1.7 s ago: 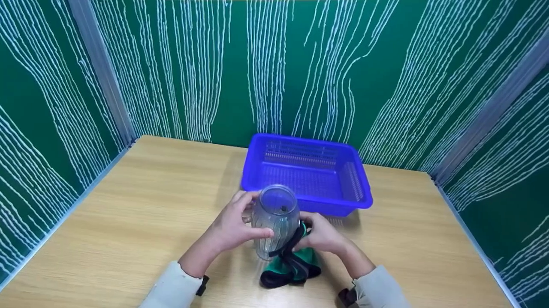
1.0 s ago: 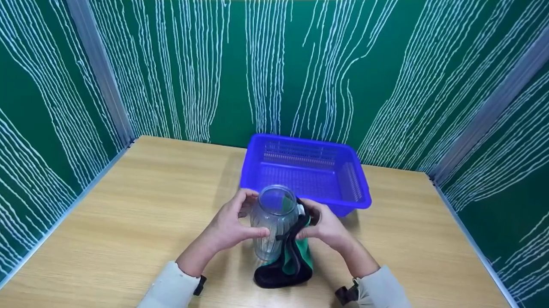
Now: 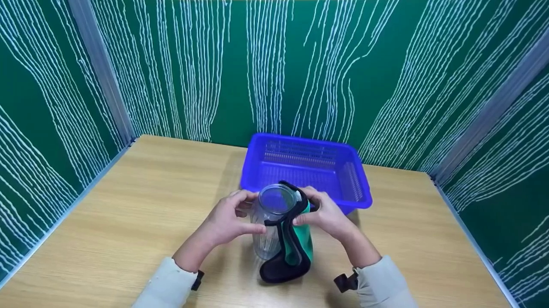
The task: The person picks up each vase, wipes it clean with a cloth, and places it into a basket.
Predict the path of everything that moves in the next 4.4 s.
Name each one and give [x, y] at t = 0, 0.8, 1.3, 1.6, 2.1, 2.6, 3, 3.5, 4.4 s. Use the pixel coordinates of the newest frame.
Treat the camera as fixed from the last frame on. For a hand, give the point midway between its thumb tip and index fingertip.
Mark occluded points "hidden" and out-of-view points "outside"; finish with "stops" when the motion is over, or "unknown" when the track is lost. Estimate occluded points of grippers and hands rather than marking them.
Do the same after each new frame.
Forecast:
green and black cloth: [293, 238] [292, 246] [291, 260] [290, 264] [289, 266] [290, 264] [290, 259] [289, 248] [293, 239]
right hand: [299, 205] [301, 220] [297, 237] [297, 243] [296, 245] [297, 241] [299, 230] [302, 215] [299, 205]

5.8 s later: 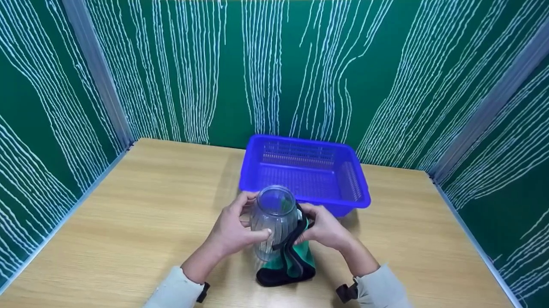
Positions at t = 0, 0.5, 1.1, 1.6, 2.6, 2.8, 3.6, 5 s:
green and black cloth: [292, 254] [289, 263] [289, 266] [289, 267] [289, 248] [289, 241] [290, 237] [291, 255]
right hand: [299, 226] [295, 239] [295, 244] [294, 243] [300, 214] [297, 208] [297, 207] [298, 228]

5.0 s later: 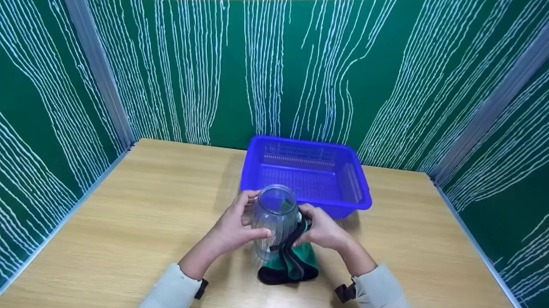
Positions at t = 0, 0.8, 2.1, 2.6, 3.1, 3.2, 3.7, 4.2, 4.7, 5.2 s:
green and black cloth: [293, 256] [291, 265] [290, 254] [291, 243] [291, 239] [290, 239] [292, 242] [292, 250] [292, 259] [291, 266]
right hand: [299, 229] [293, 240] [299, 224] [302, 209] [299, 204] [298, 204] [299, 209] [301, 217] [297, 233] [297, 241]

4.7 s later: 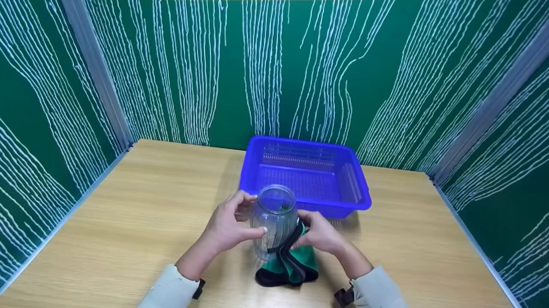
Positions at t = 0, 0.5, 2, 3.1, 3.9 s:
green and black cloth: [291, 260] [290, 266] [292, 256] [294, 238] [291, 244]
right hand: [296, 233] [296, 242] [303, 220] [299, 203] [299, 214]

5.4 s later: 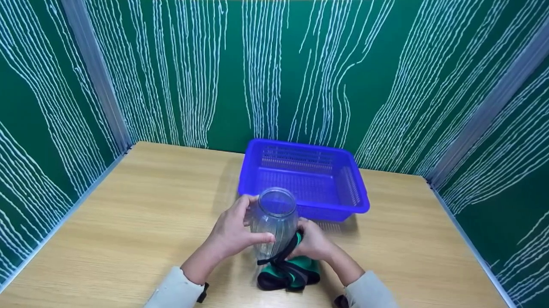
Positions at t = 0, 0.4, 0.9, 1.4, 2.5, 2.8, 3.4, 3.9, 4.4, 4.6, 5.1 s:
green and black cloth: [289, 269] [288, 270] [289, 267] [289, 257] [290, 240] [290, 240] [290, 246] [290, 251] [291, 258] [290, 262] [289, 268]
right hand: [294, 245] [294, 245] [295, 241] [301, 223] [297, 205] [297, 209] [299, 218] [298, 222] [298, 230] [297, 237] [294, 244]

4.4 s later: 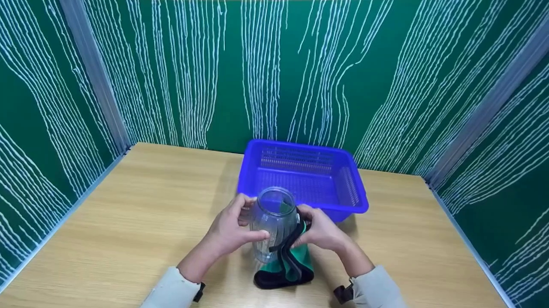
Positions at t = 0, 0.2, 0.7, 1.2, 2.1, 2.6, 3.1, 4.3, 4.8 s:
green and black cloth: [290, 258] [289, 263] [288, 268] [288, 268] [290, 252] [291, 241] [291, 241] [292, 255] [291, 262]
right hand: [297, 231] [296, 237] [293, 244] [294, 242] [302, 220] [299, 207] [301, 208] [301, 224] [297, 234]

